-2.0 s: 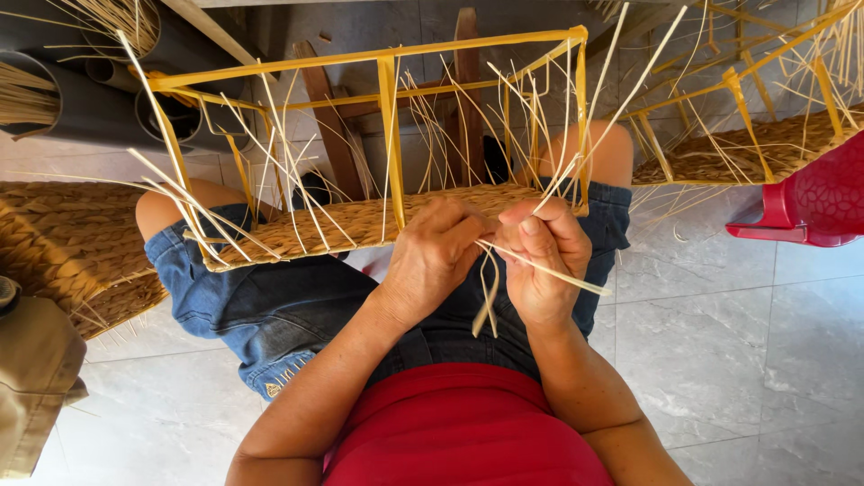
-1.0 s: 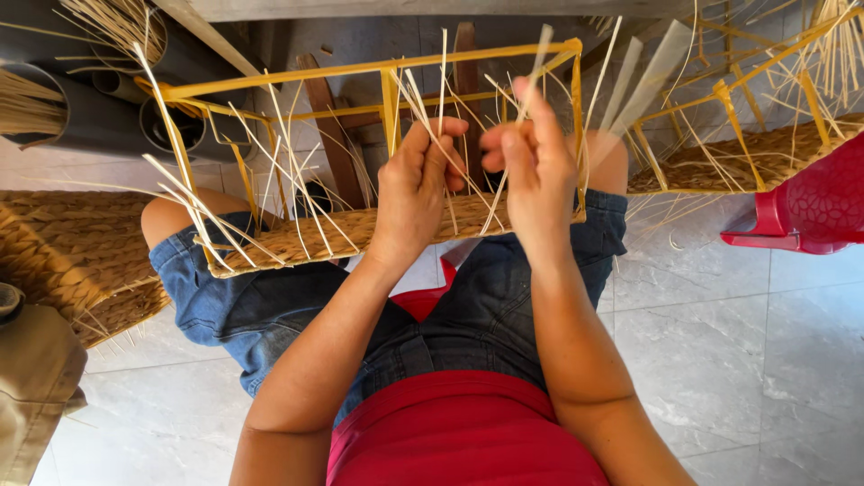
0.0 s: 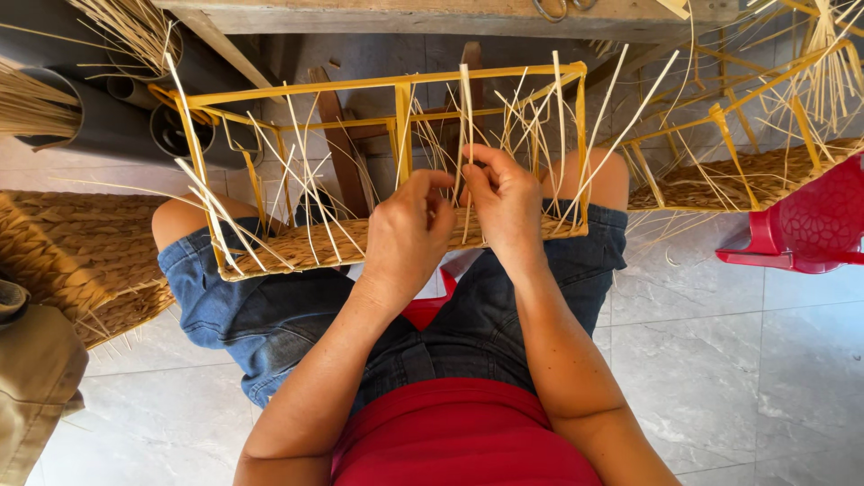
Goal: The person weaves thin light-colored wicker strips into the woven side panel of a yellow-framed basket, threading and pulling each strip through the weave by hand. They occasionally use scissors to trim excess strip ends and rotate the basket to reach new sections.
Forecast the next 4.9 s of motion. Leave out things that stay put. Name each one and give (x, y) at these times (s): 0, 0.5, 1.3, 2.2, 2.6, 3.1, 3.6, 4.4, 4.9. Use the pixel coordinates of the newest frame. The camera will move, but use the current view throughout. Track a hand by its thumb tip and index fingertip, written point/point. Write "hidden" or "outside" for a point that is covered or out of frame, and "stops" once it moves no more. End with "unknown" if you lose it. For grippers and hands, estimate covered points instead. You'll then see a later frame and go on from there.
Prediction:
yellow-framed woven basket: (397, 173) (398, 173) (397, 173) (395, 168) (394, 168) (393, 170) (383, 166) (367, 169) (377, 163)
left hand: (444, 198)/(440, 172) (446, 214)/(436, 198) (461, 222)/(452, 198) (434, 127)/(402, 66) (431, 202)/(417, 173) (412, 237)/(396, 218) (376, 179)/(365, 182) (337, 221)/(327, 210) (364, 255)/(351, 241)
right hand: (467, 168)/(465, 151) (470, 152)/(468, 156) (469, 136)/(472, 94) (428, 198)/(438, 170) (436, 187)/(436, 165) (443, 186)/(459, 141) (419, 215)/(415, 192) (377, 232)/(371, 205) (384, 235)/(388, 234)

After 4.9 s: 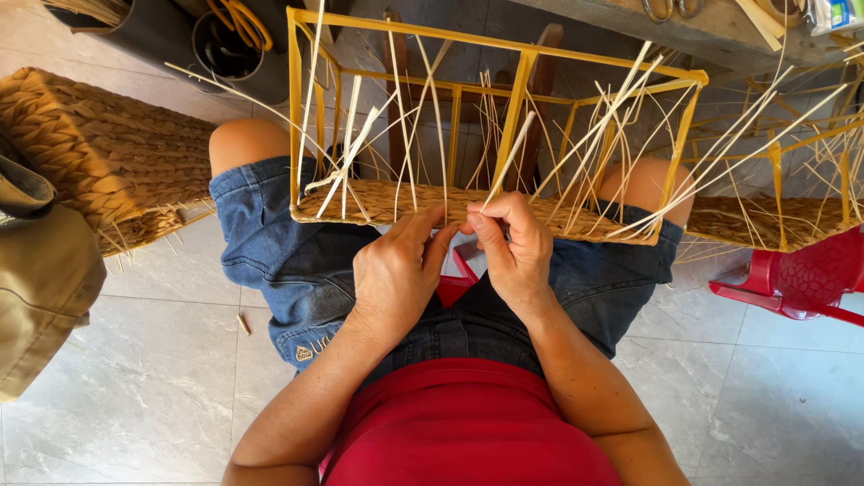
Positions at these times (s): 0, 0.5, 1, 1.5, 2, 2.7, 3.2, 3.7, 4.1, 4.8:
left hand: (450, 228)/(438, 211) (453, 207)/(444, 203) (456, 162)/(444, 162) (444, 229)/(444, 208) (446, 216)/(440, 212) (424, 205)/(412, 210) (426, 189)/(414, 201) (405, 213)/(399, 203) (416, 219)/(404, 210) (424, 198)/(406, 207)
right hand: (473, 213)/(477, 212) (484, 211)/(485, 213) (468, 189)/(473, 160) (453, 218)/(460, 217) (454, 194)/(461, 194) (497, 173)/(513, 162) (434, 181)/(441, 136) (431, 182)/(441, 138) (424, 200)/(432, 197) (426, 173)/(438, 172)

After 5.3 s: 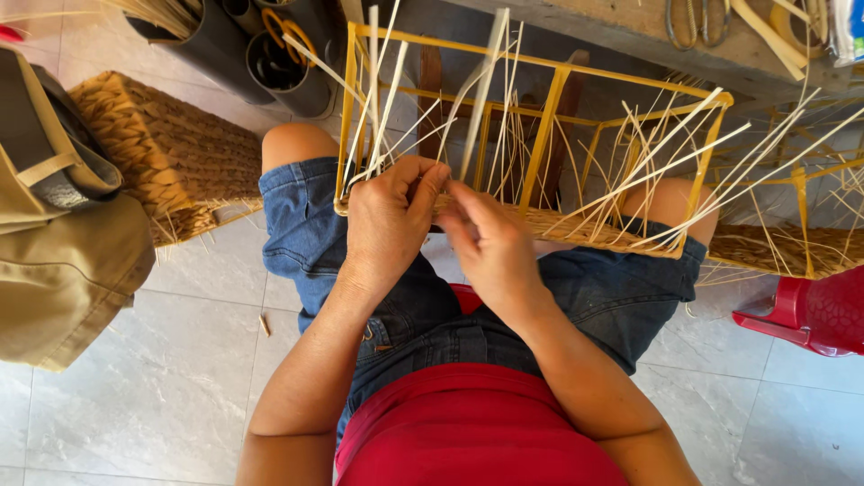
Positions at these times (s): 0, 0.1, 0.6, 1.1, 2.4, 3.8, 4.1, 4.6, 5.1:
left hand: (442, 170)/(437, 172) (445, 156)/(439, 159) (433, 198)/(430, 183) (408, 218)/(401, 211) (409, 200)/(404, 201) (388, 183)/(377, 190) (383, 207)/(381, 198) (387, 200)/(384, 195) (350, 200)/(344, 193)
right hand: (448, 216)/(453, 188) (437, 212)/(446, 173) (449, 126)/(443, 96) (457, 114)/(451, 71) (428, 110)/(434, 127) (394, 146)/(395, 143) (398, 164)/(403, 166) (411, 162)/(417, 169) (413, 131)/(422, 152)

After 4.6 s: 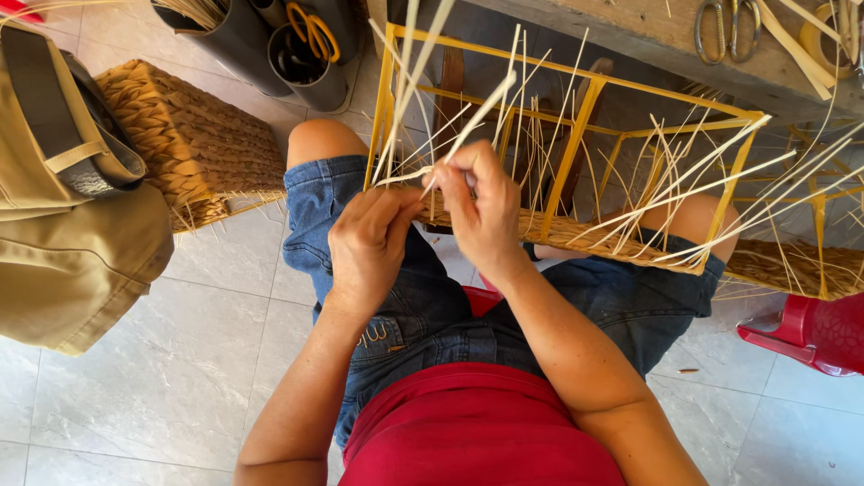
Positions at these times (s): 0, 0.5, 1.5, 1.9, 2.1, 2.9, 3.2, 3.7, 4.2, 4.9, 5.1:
left hand: (416, 204)/(414, 199) (380, 203)/(375, 196) (390, 192)/(382, 197) (391, 196)/(384, 198) (392, 197)/(388, 194) (385, 202)/(380, 210) (386, 204)/(373, 211) (379, 197)/(368, 202) (379, 176)/(374, 175) (628, 275)/(654, 251) (628, 274)/(650, 250)
right hand: (441, 167)/(447, 175) (445, 136)/(452, 157) (409, 87)/(409, 108) (416, 77)/(418, 97) (424, 86)/(421, 102) (400, 165)/(405, 168) (391, 179)/(399, 174) (385, 160)/(394, 137) (651, 274)/(645, 261) (664, 250)/(671, 253) (668, 258)/(671, 262)

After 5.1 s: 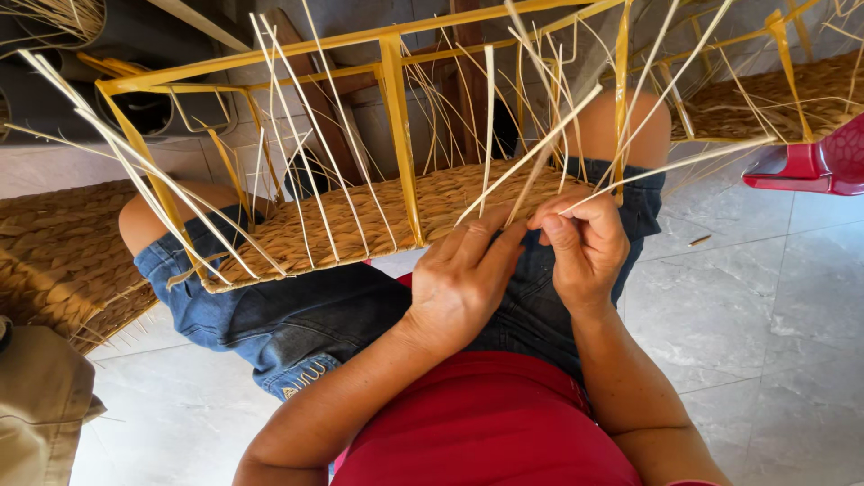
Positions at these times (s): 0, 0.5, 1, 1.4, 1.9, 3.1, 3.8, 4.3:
left hand: (511, 250)/(518, 222) (523, 232)/(526, 218) (528, 214)/(516, 218) (527, 199)/(514, 200) (558, 226)/(551, 204) (567, 211)/(551, 204) (547, 138)/(521, 148) (589, 307)/(626, 302)
right hand: (551, 214)/(559, 215) (558, 214)/(564, 217) (560, 189)/(564, 179) (582, 222)/(582, 205) (568, 198)/(564, 205) (578, 151)/(587, 128) (656, 158)/(677, 127) (637, 215)/(630, 198)

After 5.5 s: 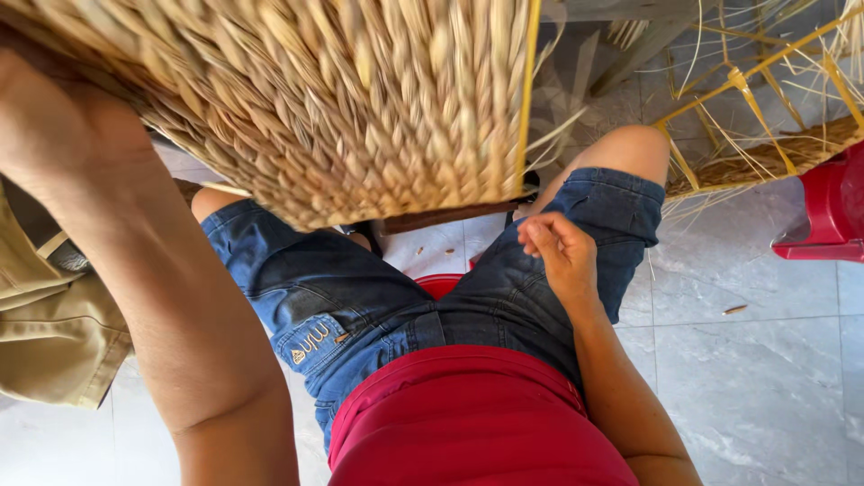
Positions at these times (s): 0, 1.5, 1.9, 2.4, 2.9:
yellow-framed woven basket: (337, 88) (490, 88) (430, 132) (419, 116) (430, 121)
left hand: outside (346, 200)/(358, 196) (314, 228)/(282, 215) (311, 158)/(268, 160) (368, 143)/(322, 165)
right hand: (531, 228)/(519, 226) (505, 191)/(482, 165) (468, 223)/(431, 187) (466, 158)/(439, 140) (518, 106)/(509, 75)

